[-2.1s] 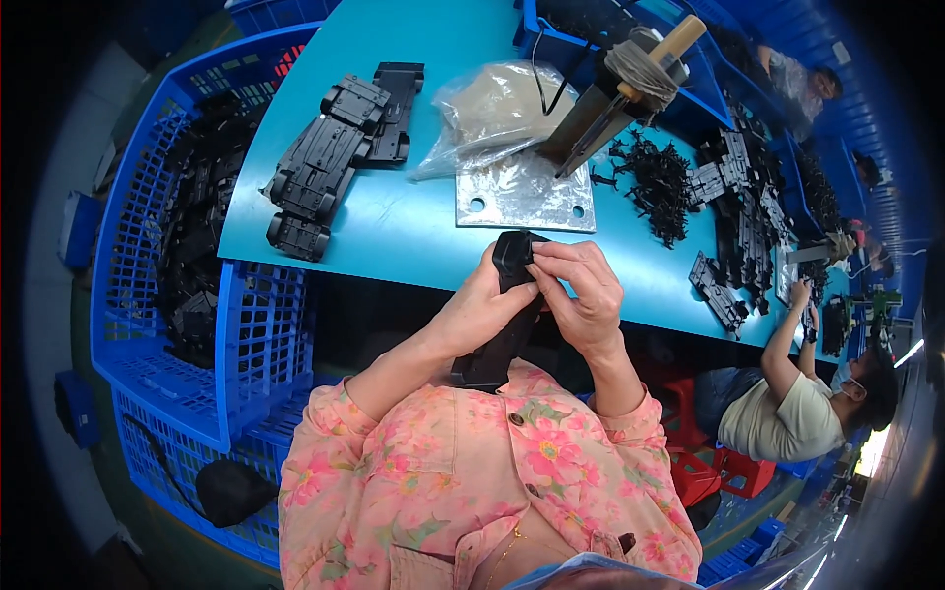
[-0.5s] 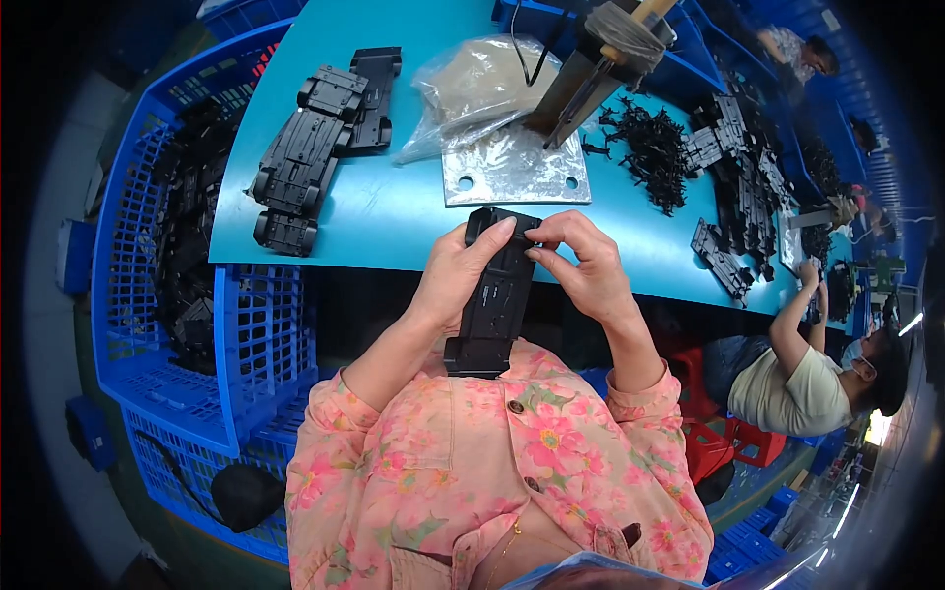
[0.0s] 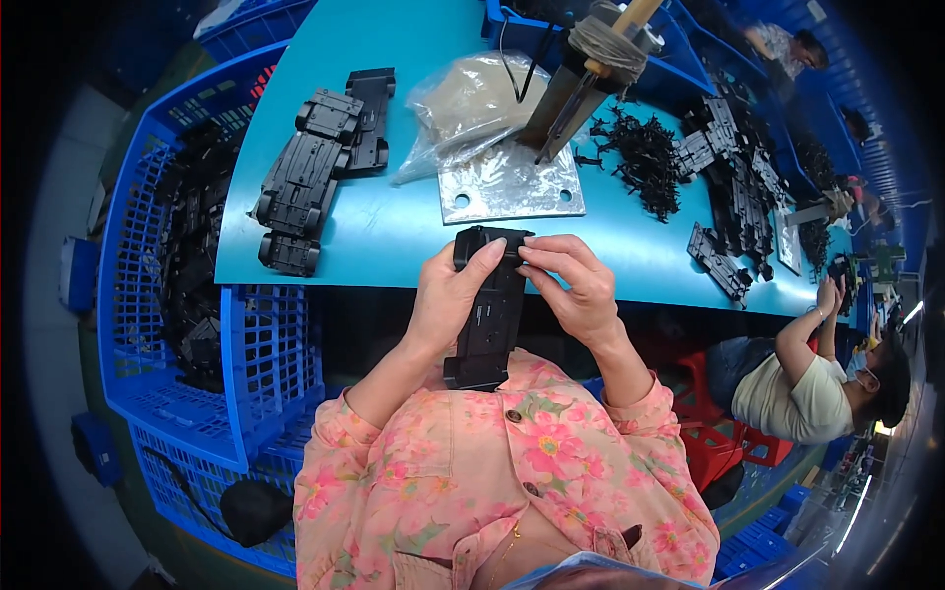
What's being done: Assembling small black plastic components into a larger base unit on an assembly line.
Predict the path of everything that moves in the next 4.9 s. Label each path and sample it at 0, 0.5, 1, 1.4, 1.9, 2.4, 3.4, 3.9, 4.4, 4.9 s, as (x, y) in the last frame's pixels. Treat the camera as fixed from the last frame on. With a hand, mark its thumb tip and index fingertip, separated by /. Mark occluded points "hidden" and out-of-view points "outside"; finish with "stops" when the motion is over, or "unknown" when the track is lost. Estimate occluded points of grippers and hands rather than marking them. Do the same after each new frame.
black plastic toy car chassis: (489, 308) (486, 307) (466, 285) (496, 281) (510, 298) (506, 300) (499, 299) (499, 296) (522, 259) (532, 249)
left hand: (496, 244)/(503, 253) (493, 242)/(500, 250) (493, 232)/(482, 229) (539, 286)/(482, 227) (492, 224)/(493, 217) (487, 222)/(497, 228) (484, 221)/(492, 226) (485, 218)/(493, 223) (508, 178)/(517, 187) (514, 164)/(522, 174)
right hand: (531, 271)/(528, 251) (528, 270)/(521, 250) (500, 279)/(506, 231) (502, 262)/(507, 225) (557, 237)/(525, 230) (555, 232)/(536, 233) (553, 237)/(533, 237) (551, 236)/(534, 235) (576, 199)/(561, 201) (590, 186)/(572, 189)

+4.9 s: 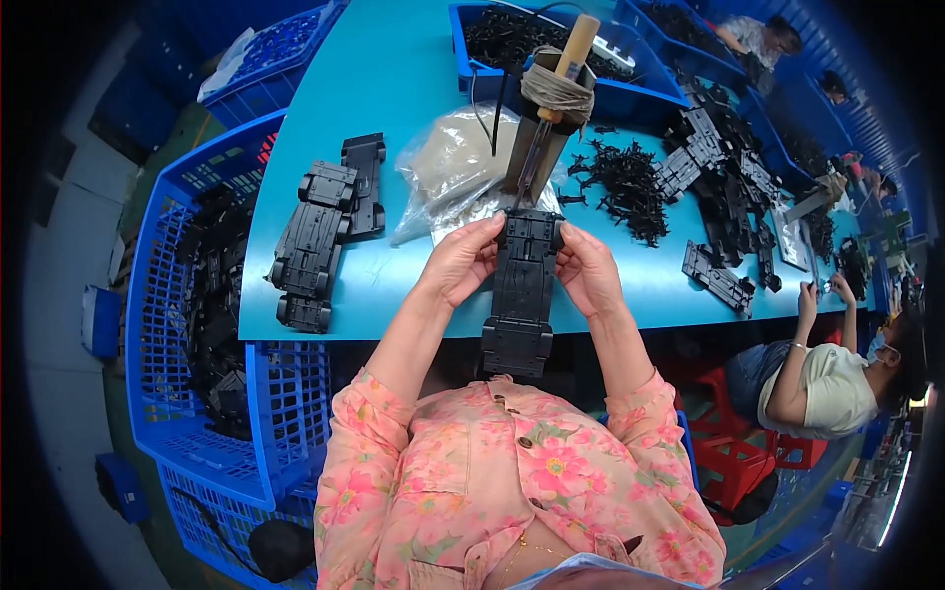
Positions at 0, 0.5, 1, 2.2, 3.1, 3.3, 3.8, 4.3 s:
black plastic toy car chassis: (523, 292) (519, 291) (520, 289) (518, 288) (517, 290) (517, 290) (498, 292) (485, 286)
left hand: (496, 215)/(505, 223) (494, 215)/(504, 220) (496, 214)/(506, 218) (497, 215)/(510, 219) (496, 216)/(513, 219) (496, 215)/(512, 219) (486, 218)/(496, 224) (473, 211)/(485, 217)
right hand: (570, 225)/(554, 230) (568, 227)/(549, 229) (569, 229)/(549, 230) (568, 232)/(550, 230) (568, 231)/(550, 230) (568, 232)/(550, 232) (553, 237)/(542, 237) (539, 232)/(531, 233)

